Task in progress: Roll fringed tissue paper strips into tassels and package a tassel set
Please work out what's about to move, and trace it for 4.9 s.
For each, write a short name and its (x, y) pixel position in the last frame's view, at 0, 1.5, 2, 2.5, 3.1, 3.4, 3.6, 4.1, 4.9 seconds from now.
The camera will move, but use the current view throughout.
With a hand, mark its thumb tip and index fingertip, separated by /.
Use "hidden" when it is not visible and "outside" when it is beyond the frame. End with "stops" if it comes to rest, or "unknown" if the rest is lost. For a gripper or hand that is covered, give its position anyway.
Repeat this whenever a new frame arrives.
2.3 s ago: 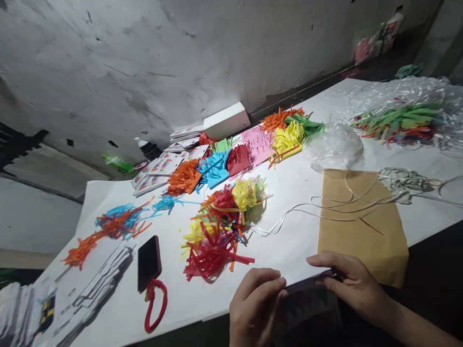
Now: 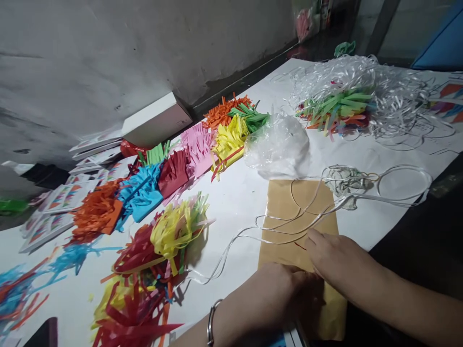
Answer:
assembled tassel bunting box: (288, 338) outside outside outside outside outside outside outside outside
glossy tan sticker sheet: (300, 246) (306, 258) (308, 259) (307, 259) (307, 259) (306, 259) (307, 259) (312, 273) outside
left hand: (310, 301)/(323, 303) (329, 324)/(338, 298) (337, 317)/(333, 313) (333, 314)/(333, 308) (328, 314)/(332, 306) unknown
right hand: (327, 254)/(314, 259) (338, 300)/(334, 289) (342, 303)/(336, 302) (342, 302)/(334, 298) (347, 295)/(341, 302) (346, 294)/(346, 309) (352, 299)/(346, 312) outside outside

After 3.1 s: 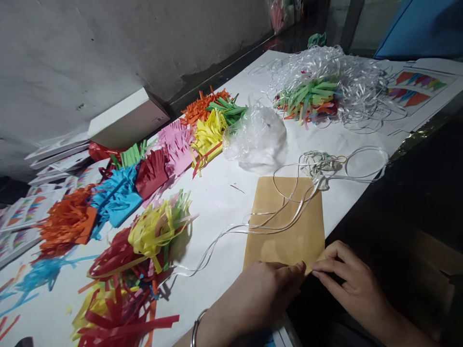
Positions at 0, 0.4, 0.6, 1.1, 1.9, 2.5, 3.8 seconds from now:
assembled tassel bunting box: (279, 336) (278, 336) (278, 336) outside outside outside hidden
glossy tan sticker sheet: (285, 241) (285, 241) (286, 241) (289, 252) outside stops
right hand: (319, 266)/(313, 273) (319, 266)/(318, 278) (323, 269)/(317, 280) (352, 301)/(356, 310) outside outside unknown

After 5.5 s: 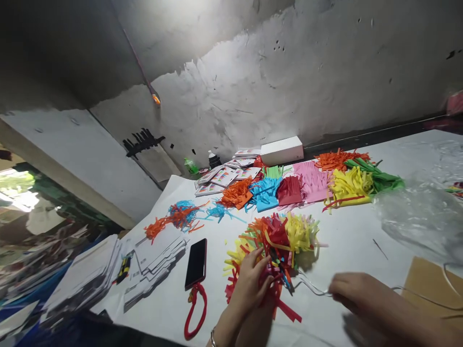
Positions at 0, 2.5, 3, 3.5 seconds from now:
multicolored tassel garland with white ribbon: (269, 255) (253, 266) outside outside
left hand: (269, 275)/(272, 258) (248, 215)/(246, 231) outside unknown

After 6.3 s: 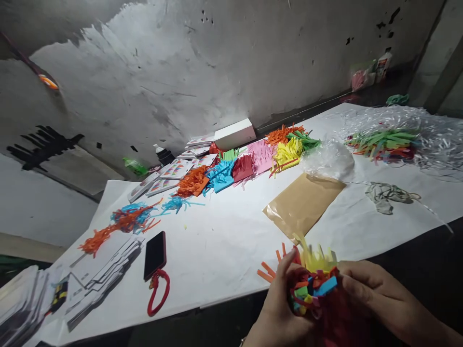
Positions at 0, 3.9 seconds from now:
multicolored tassel garland with white ribbon: (315, 287) (260, 241)
left hand: (321, 324)/(294, 252) (268, 253)/(267, 241)

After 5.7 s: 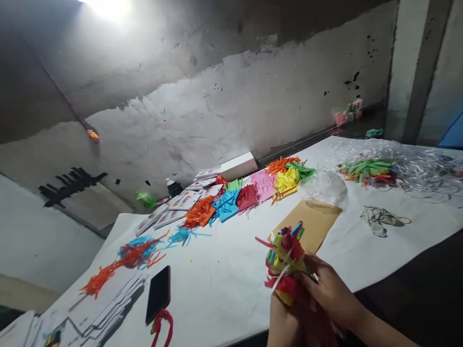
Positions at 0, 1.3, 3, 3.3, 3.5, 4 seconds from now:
multicolored tassel garland with white ribbon: (289, 270) (275, 260) hidden hidden hidden (233, 267)
flat tassel bunting box with hang tab: hidden hidden outside outside outside (396, 275)
left hand: (311, 291)/(309, 279) (286, 308)/(279, 271) unknown

